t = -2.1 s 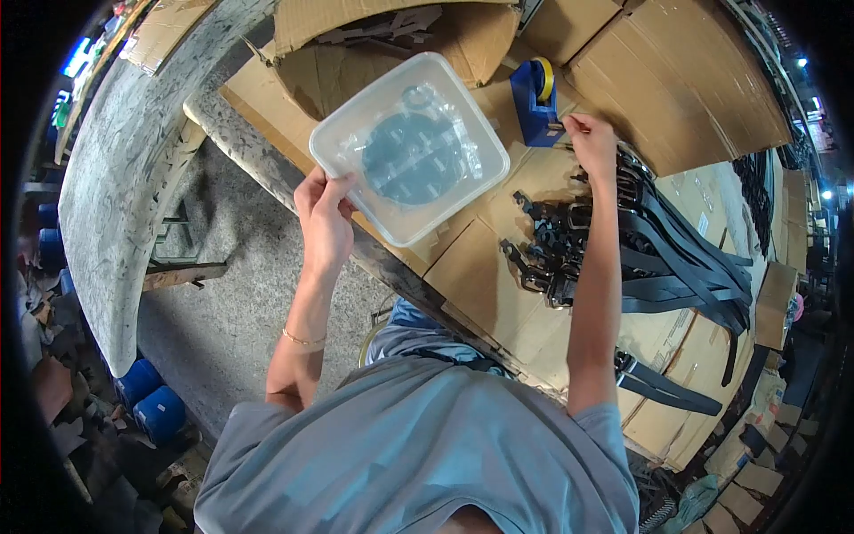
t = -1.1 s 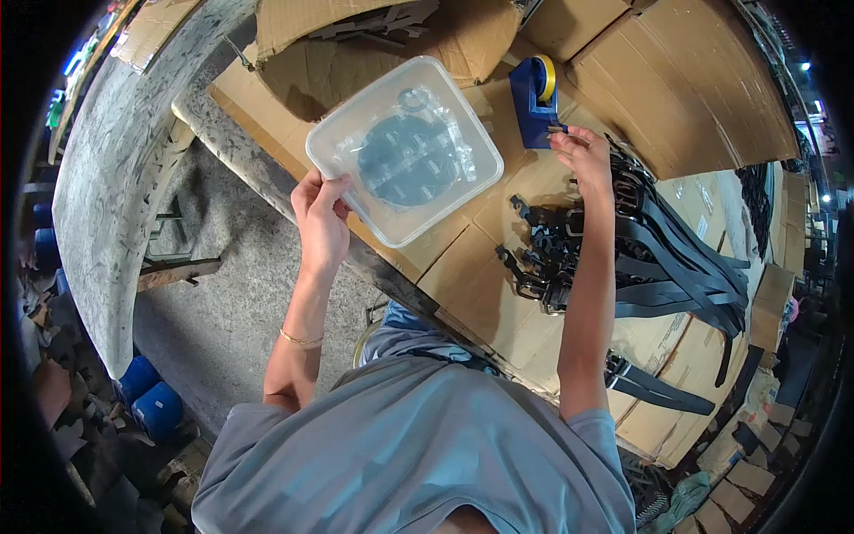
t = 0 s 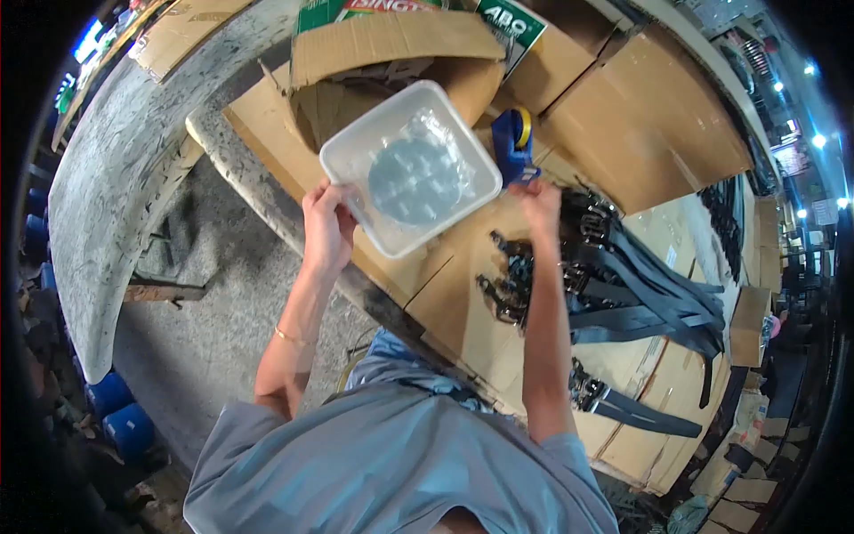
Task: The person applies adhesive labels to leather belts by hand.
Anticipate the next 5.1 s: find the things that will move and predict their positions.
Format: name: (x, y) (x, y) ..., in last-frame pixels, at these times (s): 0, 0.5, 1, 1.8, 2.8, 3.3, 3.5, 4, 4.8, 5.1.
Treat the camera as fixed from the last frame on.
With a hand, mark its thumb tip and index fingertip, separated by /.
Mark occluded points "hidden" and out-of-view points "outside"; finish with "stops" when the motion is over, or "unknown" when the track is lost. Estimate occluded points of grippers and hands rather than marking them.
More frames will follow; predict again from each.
translucent square plastic container: (412, 171) (424, 172) (419, 176) (426, 194) (409, 185) (414, 185) (414, 183) (422, 180) (441, 200) (439, 202)
left hand: (348, 181)/(357, 176) (355, 175)/(363, 175) (354, 184)/(363, 185) (367, 205)/(374, 207) (351, 194)/(357, 191) (359, 191)/(366, 189) (357, 190)/(363, 188) (358, 189)/(365, 187) (370, 179)/(375, 183) (375, 184)/(379, 188)
right hand: (512, 189)/(524, 190) (528, 212)/(564, 211) (519, 217)/(550, 217) (515, 238)/(540, 238) (534, 158)/(531, 161) (533, 179)/(540, 171) (532, 179)/(538, 177) (522, 188)/(531, 194) (538, 238)/(568, 228) (533, 241)/(559, 237)

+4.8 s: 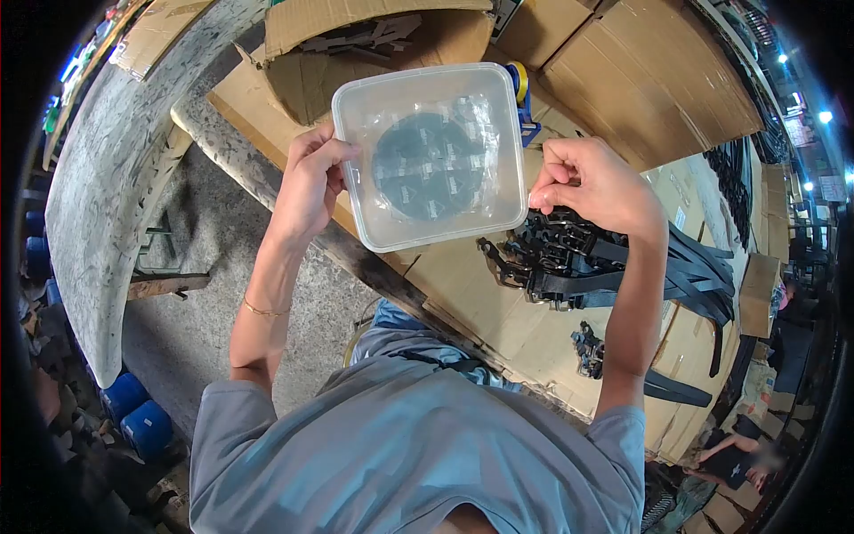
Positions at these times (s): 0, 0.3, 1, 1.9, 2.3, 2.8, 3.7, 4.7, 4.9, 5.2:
translucent square plastic container: (430, 158) (428, 159) (432, 166) (414, 161) (412, 160) (413, 154) (427, 115) (457, 130) stops
left hand: (351, 140)/(357, 144) (356, 145)/(361, 149) (363, 156)/(369, 159) (352, 160)/(359, 161) (354, 158)/(362, 157) (356, 154)/(362, 154) (370, 131)/(378, 130) (400, 166)/(406, 162) (400, 167)/(404, 161) (418, 188)/(423, 185)
right hand: (539, 194)/(572, 182) (534, 197)/(563, 192) (532, 208)/(554, 196) (533, 109)/(531, 110) (533, 128)/(541, 122) (526, 140)/(535, 139) (441, 222)/(486, 245) (460, 225)/(481, 251) (469, 230)/(481, 231) (464, 234)/(471, 201)

